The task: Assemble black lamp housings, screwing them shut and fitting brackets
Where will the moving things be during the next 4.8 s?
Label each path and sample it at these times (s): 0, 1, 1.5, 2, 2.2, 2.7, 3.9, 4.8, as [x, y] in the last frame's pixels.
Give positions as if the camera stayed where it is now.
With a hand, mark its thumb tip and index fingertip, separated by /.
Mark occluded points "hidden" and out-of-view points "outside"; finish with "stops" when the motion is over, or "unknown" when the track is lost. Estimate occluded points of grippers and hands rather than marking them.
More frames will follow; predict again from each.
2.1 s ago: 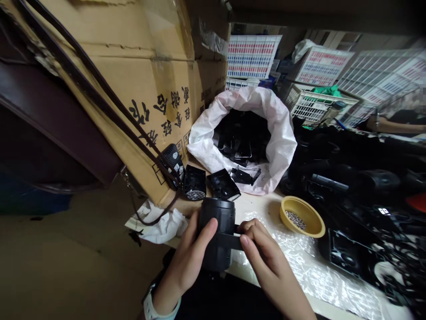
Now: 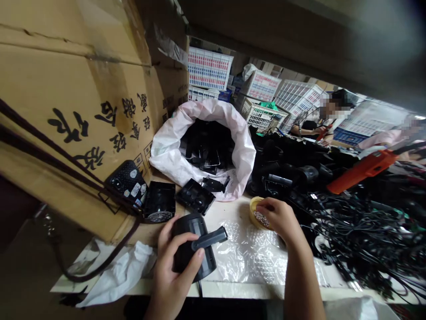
black cylindrical lamp housing: [193, 246] [189, 244] [192, 245] [194, 245] [192, 247] [191, 247] [196, 248] [212, 240]
black U-shaped bracket: [210, 238] [203, 240] [208, 239] [214, 238] [213, 240] [212, 237] [212, 247] [205, 241]
orange electric screwdriver: [361, 172] [361, 172] [388, 153] [305, 176] [279, 219] [268, 223] [304, 212] [395, 163]
right hand: [257, 208]/[254, 211] [196, 255]/[202, 234] [324, 155]/[351, 156] [275, 181]/[279, 177] [255, 205]/[264, 195] [237, 213]/[247, 203] [227, 219]/[236, 206] [211, 284]/[233, 203]

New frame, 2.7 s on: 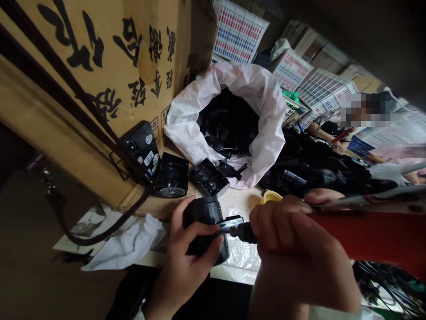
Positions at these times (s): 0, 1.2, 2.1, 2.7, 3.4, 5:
black cylindrical lamp housing: [206, 229] [210, 231] [234, 229] [220, 229] [218, 227] [218, 224]
black U-shaped bracket: [229, 224] [228, 234] [226, 229] [210, 231] [208, 229] [205, 229]
orange electric screwdriver: [353, 236] [415, 233] outside outside outside outside
left hand: [214, 233]/[217, 232] [216, 236]/[224, 225] [196, 229]/[191, 207] [218, 228]/[219, 226] [218, 228]/[219, 223] [214, 228]/[219, 224]
right hand: [294, 212]/[320, 203] [293, 220]/[305, 205] [227, 272]/[259, 194] [268, 200]/[258, 195] [267, 206]/[270, 210] [377, 184]/[412, 195]

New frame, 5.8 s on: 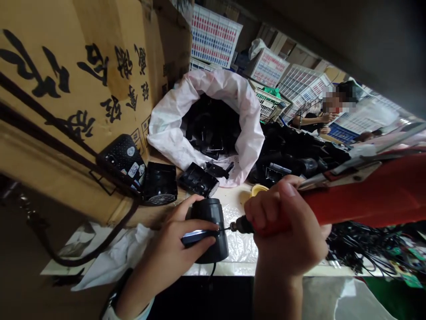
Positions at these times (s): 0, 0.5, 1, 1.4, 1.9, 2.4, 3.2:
black U-shaped bracket: [197, 236] [197, 237] [199, 247] hidden hidden hidden hidden
orange electric screwdriver: [346, 200] [319, 202] [330, 220] [334, 226] [323, 220] [287, 206] [272, 206]
left hand: [208, 235]/[216, 229] [209, 235]/[217, 228] [218, 242]/[221, 234] [216, 234]/[223, 233] [214, 231]/[223, 232] [214, 227]/[220, 230] [212, 230]/[217, 229]
right hand: [283, 182]/[284, 190] [272, 183]/[274, 192] [315, 190]/[310, 195] [332, 198]/[322, 199] [321, 195]/[312, 200] [281, 185]/[280, 192] [273, 185]/[272, 195]

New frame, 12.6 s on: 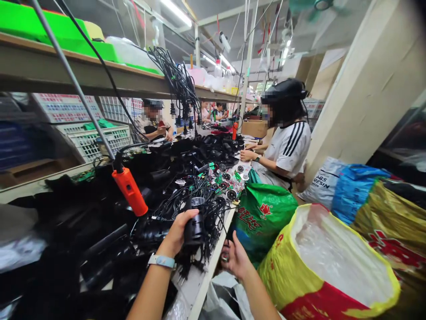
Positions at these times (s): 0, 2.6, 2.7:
right hand: [224, 234]/[220, 246] [230, 191]/[223, 194] [234, 206]/[225, 201]

